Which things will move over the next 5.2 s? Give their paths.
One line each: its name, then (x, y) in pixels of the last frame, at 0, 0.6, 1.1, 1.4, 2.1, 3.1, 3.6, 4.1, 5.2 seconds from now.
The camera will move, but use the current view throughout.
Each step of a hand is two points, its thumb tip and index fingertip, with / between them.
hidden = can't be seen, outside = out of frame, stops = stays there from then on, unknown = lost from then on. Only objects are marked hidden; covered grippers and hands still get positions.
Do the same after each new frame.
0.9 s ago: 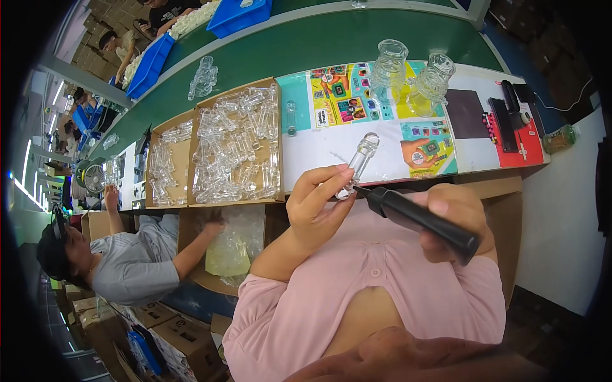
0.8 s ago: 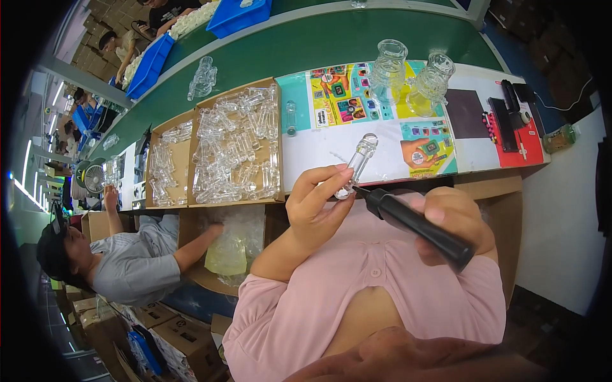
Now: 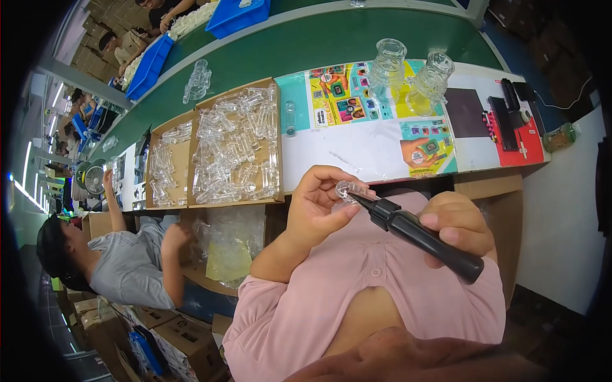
black glue bottle: (421, 238) (406, 249) (402, 249) (440, 199) (482, 98) (473, 86) stops
small clear rod-shaped piece: (354, 192) (367, 193) (357, 179) (361, 175) (381, 169) (392, 139) (435, 137) (419, 148) hidden
large clear ribbed vessel: (387, 72) (387, 72) (387, 72) (387, 72) (387, 72) (387, 72) (387, 72) (366, 108) (375, 219)
left hand: (357, 209)/(346, 176) (356, 204)/(339, 176) (352, 197)/(336, 179) (357, 193)/(342, 174) (370, 158)/(370, 143) (385, 129)/(389, 127) (386, 102)/(350, 69) (370, 142)/(352, 107) (365, 247)/(366, 186)
right hand: (419, 265)/(445, 235) (410, 256)/(425, 252) (408, 257)/(422, 253) (439, 220)/(485, 163) (490, 108)/(485, 101) (497, 113)/(509, 103) (453, 129)/(449, 114) (436, 137)/(426, 121) (427, 175)/(371, 147)

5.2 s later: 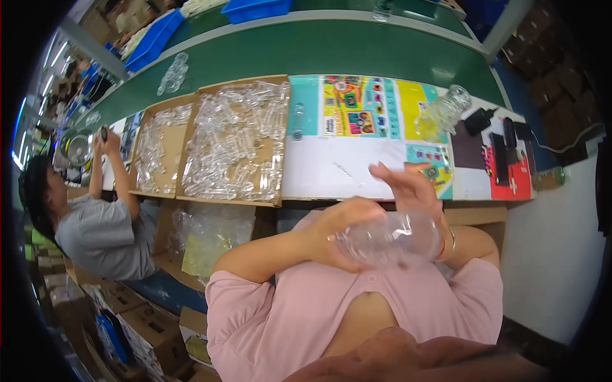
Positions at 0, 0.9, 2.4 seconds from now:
large clear ribbed vessel: (387, 240) (258, 156) (323, 169)
left hand: (366, 263)/(379, 206) (263, 211)/(232, 170) (331, 208)/(314, 161)
right hand: (447, 207)/(394, 170) (308, 208)/(297, 161) (373, 191)/(366, 165)

